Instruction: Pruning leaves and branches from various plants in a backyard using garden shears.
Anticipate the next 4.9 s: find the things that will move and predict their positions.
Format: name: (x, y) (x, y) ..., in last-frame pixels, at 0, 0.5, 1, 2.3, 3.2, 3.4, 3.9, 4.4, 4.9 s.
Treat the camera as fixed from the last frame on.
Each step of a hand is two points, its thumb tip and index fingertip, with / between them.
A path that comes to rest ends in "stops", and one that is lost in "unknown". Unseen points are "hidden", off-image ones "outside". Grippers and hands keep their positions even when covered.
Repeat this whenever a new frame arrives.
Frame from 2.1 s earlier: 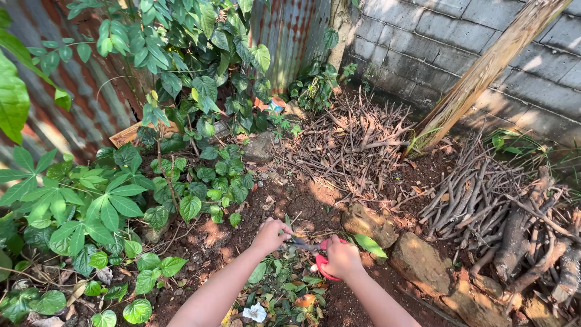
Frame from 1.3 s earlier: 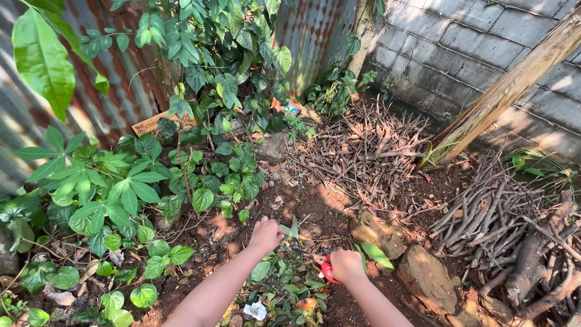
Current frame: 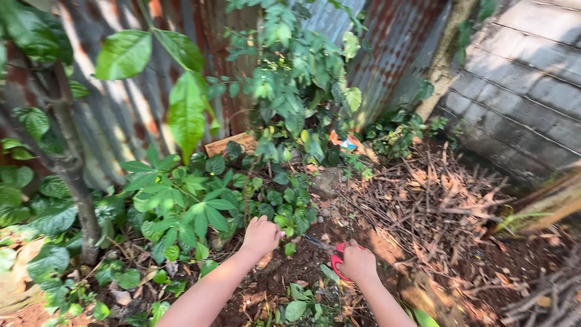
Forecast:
red-handled garden shears: (333, 252) (307, 215) (318, 188) (310, 142) (298, 135) (299, 134) (302, 139) (308, 170) (356, 222)
small sprig with yellow-green leaves: hidden hidden hidden hidden hidden hidden hidden (277, 167) (317, 210)
left hand: (282, 235)/(276, 237) (257, 200)/(249, 204) (263, 166)/(267, 157) (266, 163)/(262, 159) (267, 160)/(264, 156) (263, 160)/(261, 156) (256, 160)/(253, 156) (261, 179)/(260, 177) (299, 215)/(298, 213)
right hand: (336, 264)/(349, 253) (309, 228)/(322, 214) (322, 203)/(334, 191) (316, 149)/(321, 147) (296, 137)/(300, 143) (294, 137)/(299, 143) (300, 140)/(305, 141) (318, 174)/(324, 169) (364, 227)/(372, 224)

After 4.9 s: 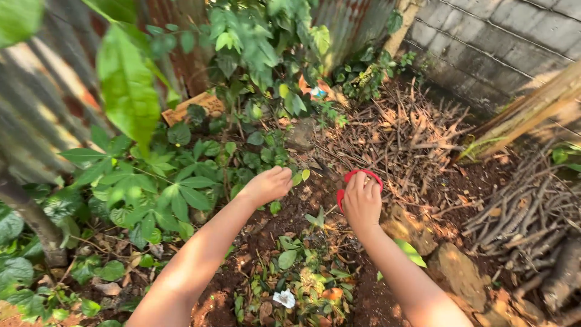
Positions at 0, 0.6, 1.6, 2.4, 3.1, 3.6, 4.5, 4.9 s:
red-handled garden shears: (345, 183) (376, 208) (378, 222) (383, 243) (378, 244) (353, 230) (302, 148) (306, 110)
small sprig with yellow-green leaves: (300, 176) (339, 196) (355, 223) hidden hidden hidden hidden hidden
left hand: (282, 185)/(281, 182) (319, 201)/(319, 199) (337, 216)/(336, 214) (321, 219)/(319, 220) (298, 226)/(298, 225) (264, 231)/(266, 229) (235, 171)/(238, 171) (248, 144)/(249, 140)
right hand: (354, 187)/(361, 183) (386, 215)/(390, 212) (385, 227)/(390, 219) (396, 239)/(397, 237) (388, 233)/(389, 234) (362, 222)/(363, 224) (308, 158)/(320, 150) (305, 118)/(322, 114)

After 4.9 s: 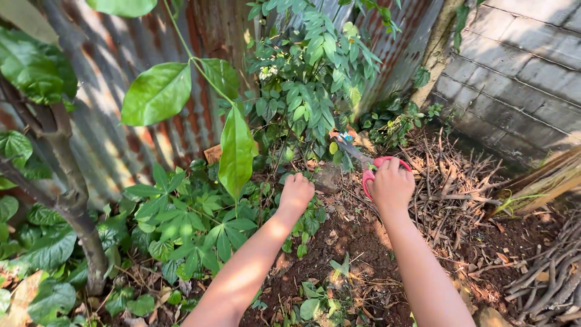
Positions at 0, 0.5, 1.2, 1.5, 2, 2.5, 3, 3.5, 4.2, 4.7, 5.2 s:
red-handled garden shears: (371, 164) (367, 159) (371, 167) (389, 177) (396, 168) (389, 180) (360, 152) (338, 144) (343, 146) (356, 153) (358, 197)
left hand: (304, 191)/(305, 187) (310, 181)/(311, 175) (335, 152)/(326, 144) (345, 140)/(332, 144) (340, 143)/(332, 144) (335, 141)/(332, 144) (308, 159)/(302, 164) (277, 154)/(272, 157) (270, 175)/(264, 182) (275, 188)/(271, 194) (290, 210)/(287, 213)
right hand: (370, 172)/(388, 170) (379, 168)/(386, 165) (385, 171)/(389, 171) (404, 179)/(407, 181) (412, 169)/(416, 172) (405, 179)/(409, 182) (373, 152)/(378, 153) (349, 141)/(353, 144) (337, 147)/(341, 145) (335, 159)/(341, 155) (366, 204)/(372, 193)

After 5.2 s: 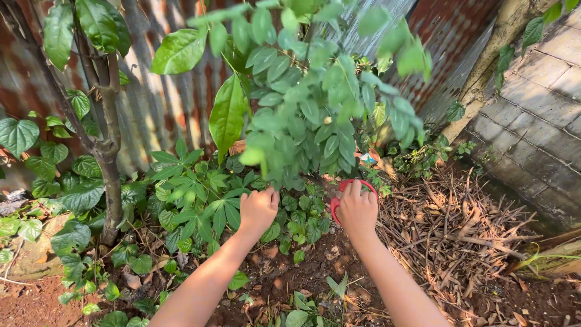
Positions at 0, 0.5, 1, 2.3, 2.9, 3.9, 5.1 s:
red-handled garden shears: (340, 193) (333, 167) (324, 148) (330, 139) (331, 139) (410, 245) (448, 285)
thin dark twig: hidden hidden hidden hidden hidden (363, 212) (390, 232)
left hand: (276, 193)/(274, 197) (291, 156)/(288, 158) (290, 146)/(286, 150) (265, 153)/(263, 153) (261, 151)/(260, 153) (342, 202)/(339, 204) (370, 220)/(366, 223)
right hand: (348, 201)/(354, 191) (341, 177)/(351, 167) (330, 146)/(337, 145) (334, 143)/(345, 137) (324, 138)/(329, 138) (426, 249)/(432, 248) (465, 295)/(472, 295)

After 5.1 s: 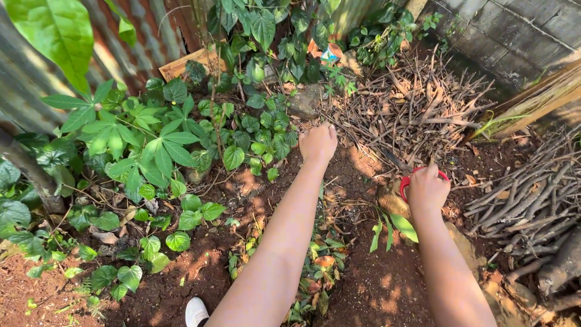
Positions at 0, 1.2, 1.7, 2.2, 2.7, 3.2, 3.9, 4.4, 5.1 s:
red-handled garden shears: (408, 173) (370, 207) (342, 238) (342, 240) (335, 240) (339, 241) (341, 242) (346, 237) (351, 229)
thin dark twig: (352, 135) hidden (301, 218) (304, 221) (311, 225) (315, 225) (312, 227) (319, 219) (318, 207)
left hand: (331, 127)/(328, 131) (302, 201)/(299, 203) (296, 230)/(292, 229) (292, 228)/(288, 228) (305, 237)/(301, 237) (305, 237)/(304, 232) (296, 238)/(298, 234) (309, 216)/(309, 217) (309, 200)/(307, 195)
right hand: (423, 178)/(428, 177) (365, 210)/(383, 215) (344, 248)/(356, 233) (350, 246)/(355, 235) (341, 245)/(345, 239) (345, 248)/(349, 243) (345, 257)/(355, 240) (354, 247)/(361, 235) (357, 240)/(367, 226)

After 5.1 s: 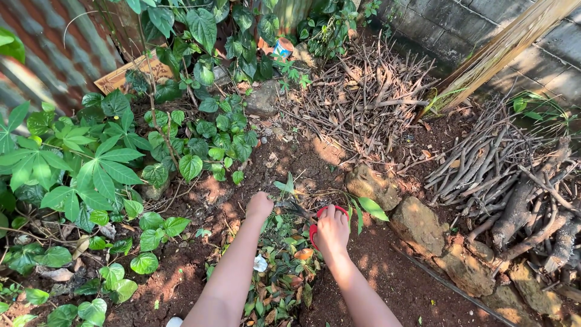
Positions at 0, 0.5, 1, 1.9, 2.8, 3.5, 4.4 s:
red-handled garden shears: (314, 221) (313, 220) (313, 218) (308, 216) (300, 222) (288, 207) (233, 204)
left hand: (271, 199)/(270, 194) (268, 198)/(263, 190) (261, 197)/(259, 189) (269, 202)/(265, 201) (261, 201)/(264, 199) (242, 199)/(243, 199) (171, 235)/(166, 243)
right hand: (322, 231)/(329, 215) (320, 227)/(328, 213) (322, 222)/(330, 212) (314, 224)/(325, 211) (310, 222)/(310, 221) (292, 214)/(299, 206) (234, 213)/(248, 203)

